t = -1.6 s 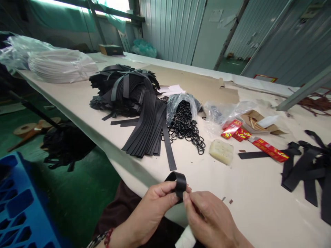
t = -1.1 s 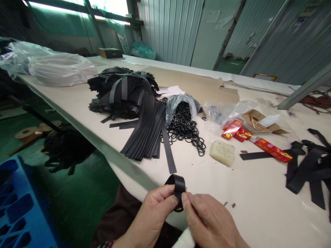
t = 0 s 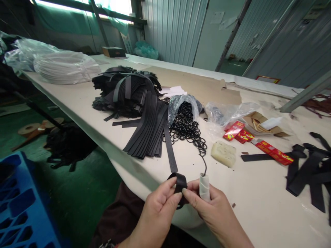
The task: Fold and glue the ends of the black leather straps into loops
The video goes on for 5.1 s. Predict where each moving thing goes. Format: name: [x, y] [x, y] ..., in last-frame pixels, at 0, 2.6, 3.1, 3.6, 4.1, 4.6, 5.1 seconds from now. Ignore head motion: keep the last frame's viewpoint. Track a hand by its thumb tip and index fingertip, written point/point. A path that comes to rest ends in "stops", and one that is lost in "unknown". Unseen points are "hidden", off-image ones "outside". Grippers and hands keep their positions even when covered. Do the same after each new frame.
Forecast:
black leather strap: [179, 184] hidden hidden [193, 161] [209, 174] [203, 181] [187, 180]
white-handled metal glue tool: [204, 187] [273, 157] [243, 146] [256, 148] [273, 181] [250, 180] [290, 176]
right hand: [183, 188]/[183, 193] [260, 149]/[252, 151] [231, 143]/[230, 146] [244, 143]/[241, 148] [271, 171]/[250, 174] [245, 168]/[233, 177] [256, 159]/[248, 172]

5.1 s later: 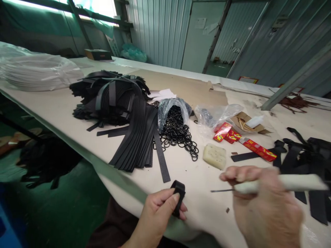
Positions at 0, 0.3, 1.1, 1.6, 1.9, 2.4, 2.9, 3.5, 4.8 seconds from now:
black leather strap: [178, 193] [177, 196] [179, 207] [174, 195] [173, 197] [173, 213] [171, 211] [159, 213] [196, 208]
white-handled metal glue tool: [277, 184] [198, 193] [197, 207] [191, 193] [193, 199] [192, 213] [188, 208] [176, 214] [215, 220]
left hand: [181, 194]/[188, 213] [180, 197]/[189, 211] [180, 213]/[185, 233] [178, 201]/[185, 209] [177, 200]/[186, 192] [177, 214]/[189, 216] [175, 210]/[184, 208] [155, 187]/[163, 199] [194, 218]/[203, 215]
right hand: [244, 167]/[238, 181] [187, 190]/[185, 194] [182, 206]/[187, 217] [181, 192]/[182, 202] [180, 200]/[178, 205] [178, 213]/[179, 223] [176, 209]/[177, 219] [160, 216]/[169, 226] [197, 216]/[195, 219]

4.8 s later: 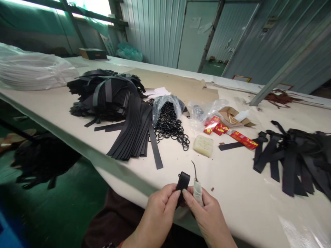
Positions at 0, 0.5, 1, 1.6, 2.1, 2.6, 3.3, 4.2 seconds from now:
black leather strap: [183, 185] [228, 191] hidden hidden hidden hidden hidden hidden
white-handled metal glue tool: [198, 192] [255, 174] [200, 156] [160, 143] [173, 152] [196, 187] [188, 145] [192, 149]
black leather strap: [155, 147] [155, 147] [155, 147] [154, 148] [159, 160] [151, 178] [138, 174] [142, 184]
black D-ring: hidden hidden hidden hidden hidden hidden [182, 141] [172, 151]
left hand: [180, 191]/[188, 190] [205, 185]/[205, 181] [192, 183]/[194, 184] [152, 168]/[159, 171] [153, 164]/[161, 167] [155, 148]/[159, 152] [147, 153]/[154, 159] [148, 159]/[162, 161]
right hand: [183, 189]/[182, 194] [242, 169]/[241, 174] unknown

